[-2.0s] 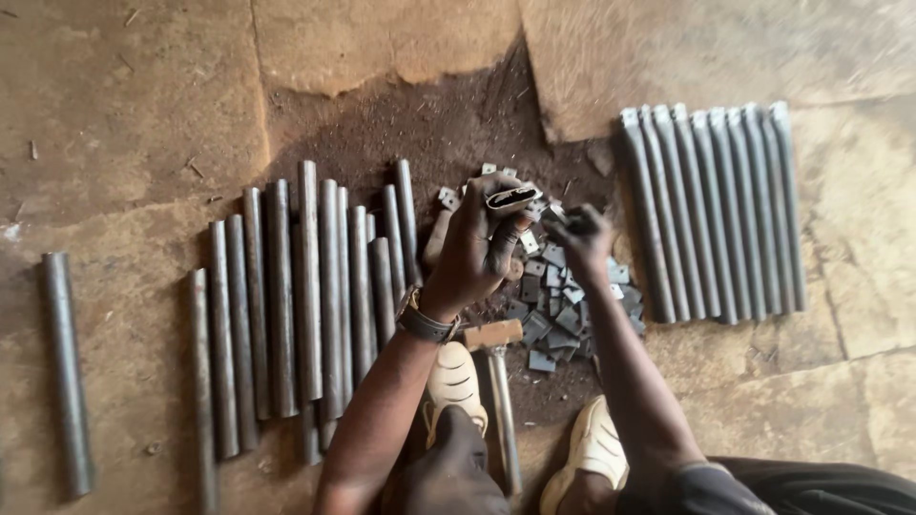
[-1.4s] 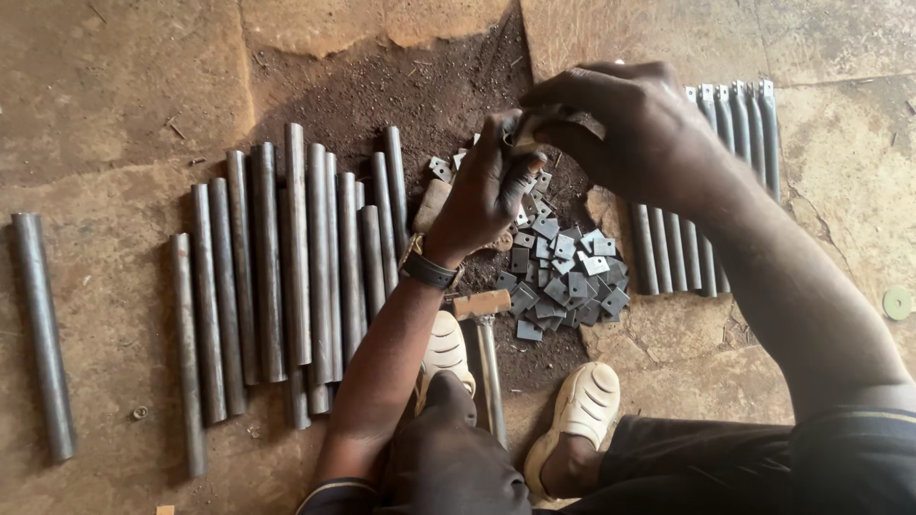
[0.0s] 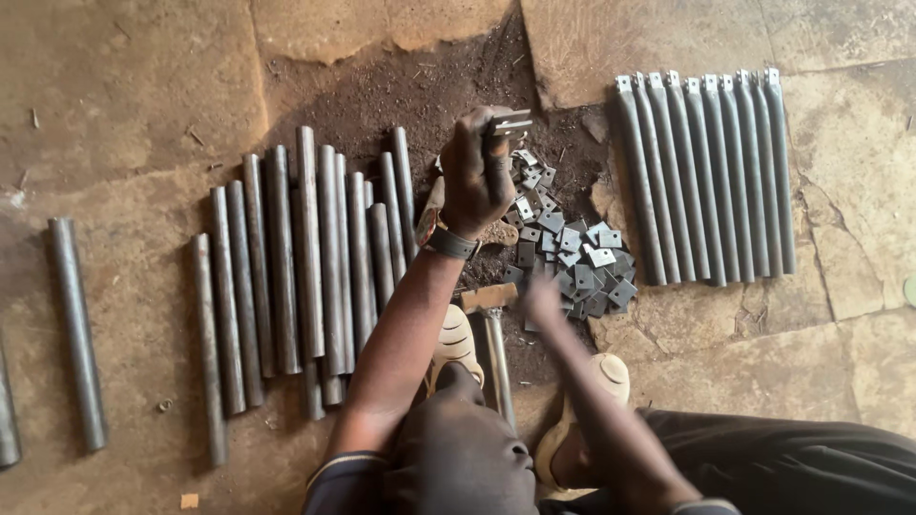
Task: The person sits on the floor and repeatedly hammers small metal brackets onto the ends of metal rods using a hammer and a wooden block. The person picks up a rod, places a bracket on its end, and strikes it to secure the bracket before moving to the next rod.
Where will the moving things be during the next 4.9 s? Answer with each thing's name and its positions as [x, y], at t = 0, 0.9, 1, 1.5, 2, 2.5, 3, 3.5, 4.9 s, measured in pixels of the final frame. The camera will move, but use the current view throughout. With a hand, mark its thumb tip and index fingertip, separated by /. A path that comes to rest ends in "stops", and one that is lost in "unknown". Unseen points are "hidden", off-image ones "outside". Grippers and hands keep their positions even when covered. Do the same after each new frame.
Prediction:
hammer with metal handle: [495, 338] [671, 183] [773, 128] [715, 92] [672, 94] [566, 79] [523, 328] [504, 369] [504, 369]
steel tube: [498, 154] [513, 158] [513, 159] [520, 149] [506, 144] [508, 144] [492, 153] [480, 196] [645, 174]
steel tube: [405, 197] [405, 197] [405, 197] [405, 197] [405, 197] [405, 197] [405, 197] [405, 197] [409, 225]
small metal brackets with holes: [511, 123] [536, 130] [536, 130] [544, 118] [525, 114] [528, 116] [527, 81] [423, 96] [628, 71]
left hand: [496, 136]/[502, 116] [515, 143]/[519, 124] [518, 141]/[523, 123] [519, 132]/[524, 114] [504, 129]/[506, 110] [508, 123]/[515, 116] [497, 158]/[486, 140] [493, 188]/[488, 182] [413, 282]/[382, 262]
right hand: [504, 283]/[524, 264] [659, 205]/[664, 174] [688, 162]/[705, 138] [667, 98]/[656, 41] [612, 102]/[604, 57] [576, 123]/[582, 93] [505, 316]/[508, 318] [507, 268]/[529, 243] [529, 317]/[550, 312]

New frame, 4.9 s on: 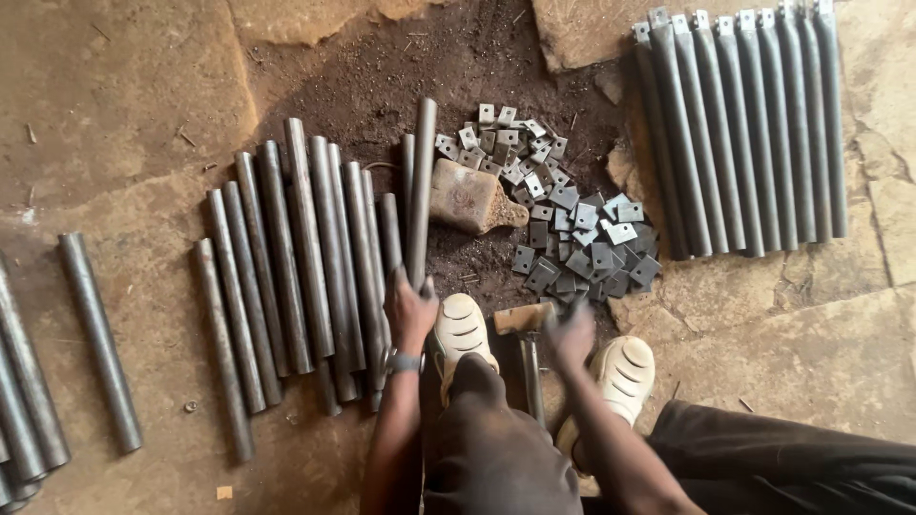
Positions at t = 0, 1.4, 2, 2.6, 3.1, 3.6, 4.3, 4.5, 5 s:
hammer with metal handle: [528, 355] [512, 184] [525, 157] [492, 179] [551, 116] [632, 90] [544, 132] [596, 71] [521, 84]
steel tube: [419, 215] [449, 248] [449, 252] [450, 251] [449, 253] [455, 251] [451, 263] [455, 256] [457, 258]
left hand: [428, 274]/[395, 255] [449, 296]/[441, 310] [447, 295]/[437, 311] [446, 302]/[436, 308] [453, 302]/[439, 313] [444, 321]/[432, 312] [457, 318]/[435, 324] [458, 321]/[439, 330] [465, 313]/[445, 322]
right hand: [554, 302]/[576, 296] [510, 196]/[519, 169] [553, 153]/[560, 111] [525, 150]/[525, 128] [531, 116]/[537, 105] [607, 152]/[642, 88] [543, 186]/[566, 156] [580, 103]/[633, 53] [525, 134]/[547, 92]

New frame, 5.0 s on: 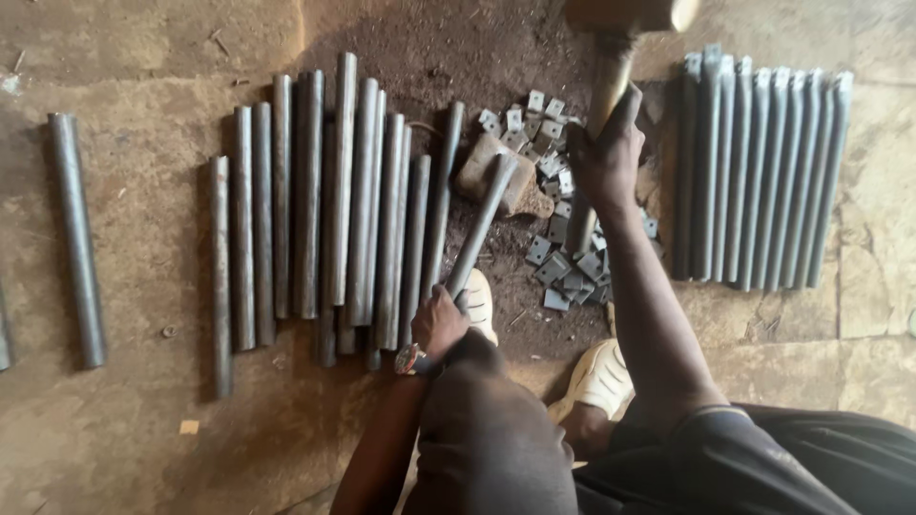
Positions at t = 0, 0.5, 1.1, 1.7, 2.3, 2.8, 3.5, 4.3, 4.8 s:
hammer with metal handle: [613, 79] [548, 165] [518, 299] [523, 309] [523, 309] [523, 309] [523, 309] [523, 306] [850, 197]
steel tube: [477, 236] [477, 236] [462, 248] [516, 172] [578, 142] [590, 133] [624, 132] [555, 143] [578, 143]
small metal brackets with holes: hidden hidden hidden hidden [623, 112] [636, 100] [665, 112] [570, 117] [598, 114]
left hand: [468, 292]/[443, 297] [464, 300]/[441, 295] [475, 258]/[466, 241] [546, 167]/[538, 148] [602, 148]/[603, 113] [612, 143]/[616, 111] [651, 116]/[657, 106] [563, 128]/[563, 95] [584, 121]/[590, 102]
right hand: [575, 131]/[608, 96] [547, 184]/[567, 150] [492, 319]/[510, 314] [553, 180]/[568, 160] [633, 116]/[640, 97] [651, 87]/[646, 67] [679, 111]/[682, 103] [505, 279]/[491, 286] [793, 210]/[816, 157]

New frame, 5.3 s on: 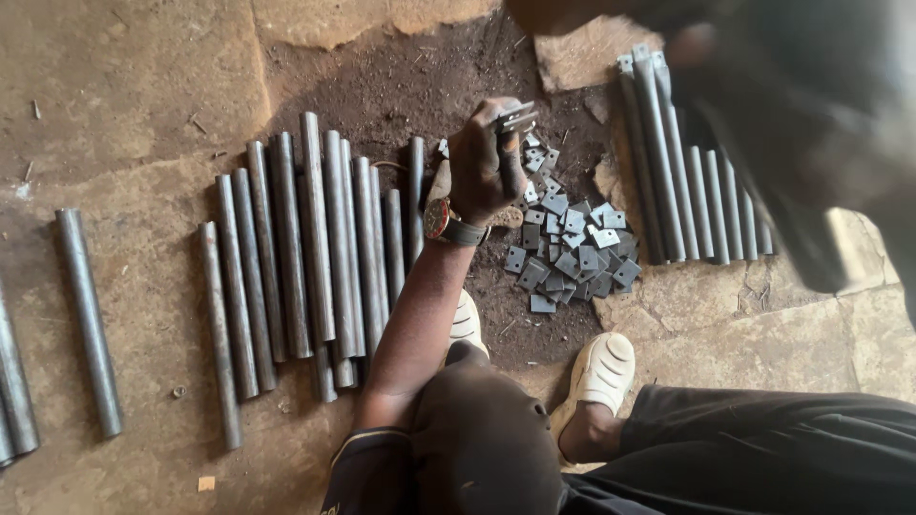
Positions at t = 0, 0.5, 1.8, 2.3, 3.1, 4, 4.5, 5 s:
hammer with metal handle: [701, 79] [676, 77] [553, 64] [606, 96] [510, 335] stops
steel tube: [508, 146] [501, 143] [501, 151] [483, 154] [449, 168] [686, 138] [664, 152] [664, 152]
steel tube: [415, 207] [415, 207] [415, 207] [415, 207] [415, 207] [403, 232] [400, 240] [440, 230]
small metal brackets with holes: [518, 117] [507, 116] [508, 124] [488, 126] [393, 58] [561, 56] [653, 55] [653, 55]
left hand: [507, 129]/[507, 110] [499, 126]/[503, 104] [498, 124]/[494, 120] [480, 124]/[486, 99] [438, 147]/[444, 145] [417, 292]/[390, 269] [414, 272]/[390, 267] [437, 296]/[417, 280]
right hand: [642, 65]/[636, 66] [611, 95]/[610, 88] [565, 113]/[585, 118] [576, 80]/[569, 63] [524, 255]/[533, 257] [665, 180]/[688, 172] [673, 186]/[692, 184] [497, 358]/[519, 343]

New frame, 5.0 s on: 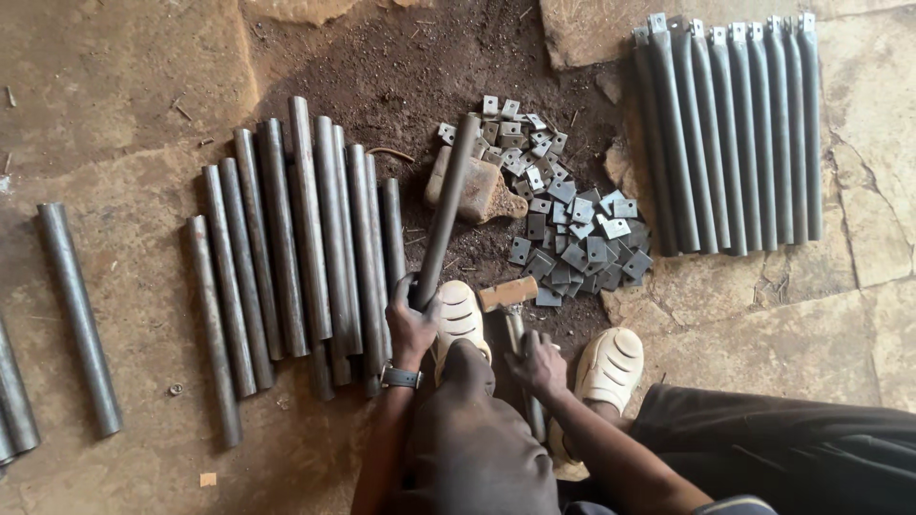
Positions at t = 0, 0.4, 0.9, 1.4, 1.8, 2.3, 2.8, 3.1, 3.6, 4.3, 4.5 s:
hammer with metal handle: [517, 333] [523, 327] [524, 330] [524, 328] [525, 328] [636, 165] [513, 166] [730, 58] [541, 116] [584, 106] [687, 65]
steel tube: [444, 222] [457, 236] [447, 249] [449, 242] [453, 247] [455, 244] [457, 238] [451, 235] [449, 238] [445, 238] [449, 246]
left hand: [440, 291]/[420, 274] [459, 296]/[421, 270] [443, 287]/[446, 295] [448, 297]/[429, 278] [451, 308]/[418, 287] [452, 279]/[432, 279] [457, 287]/[441, 291] [449, 283]/[432, 284] [448, 285]/[434, 288] [443, 298]/[423, 282] [443, 306]/[415, 284]
right hand: [503, 351]/[525, 335] [514, 336]/[511, 333] [524, 316]/[508, 329] [523, 316]/[510, 332] [513, 324]/[510, 334] [628, 204]/[650, 178] [525, 190]/[544, 171] [718, 93]/[744, 65] [540, 172]/[567, 150] [570, 164]/[597, 136] [669, 109]/[693, 77]

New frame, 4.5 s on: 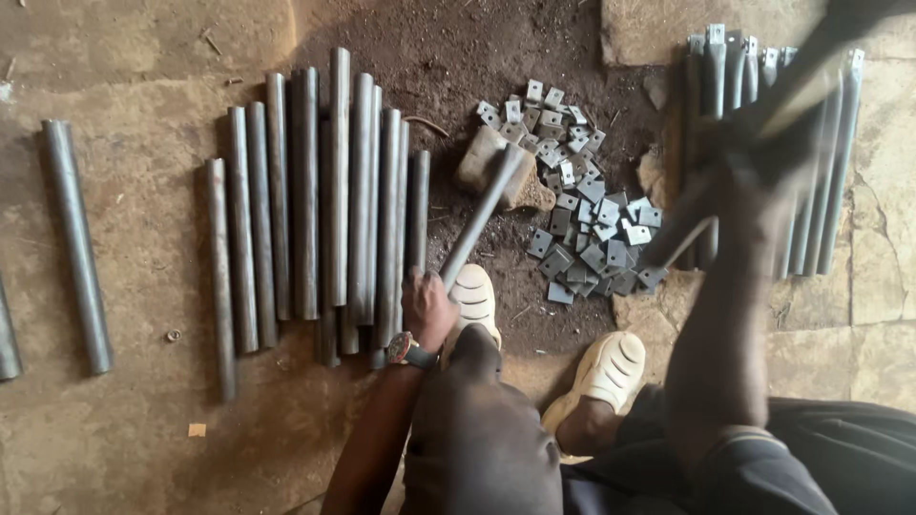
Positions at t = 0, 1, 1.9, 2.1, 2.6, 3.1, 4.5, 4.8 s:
hammer with metal handle: [794, 86] [536, 157] [550, 162] [560, 224] [522, 306] [531, 303] stops
steel tube: [475, 229] [475, 234] [468, 240] [462, 240] [475, 246] [494, 131] [605, 115] [609, 109]
left hand: [452, 287]/[428, 261] [460, 289]/[441, 285] [461, 288]/[443, 288] [459, 295]/[438, 279] [488, 242]/[486, 223] [532, 145]/[519, 130] [632, 119]/[629, 71] [633, 106]/[639, 76]
right hand: [730, 125]/[761, 96] [538, 190]/[554, 149] [540, 205]/[555, 166] [536, 236]/[560, 210] [515, 295]/[516, 286] [551, 188]/[561, 151] [655, 84]/[652, 68] [658, 90]/[651, 76]

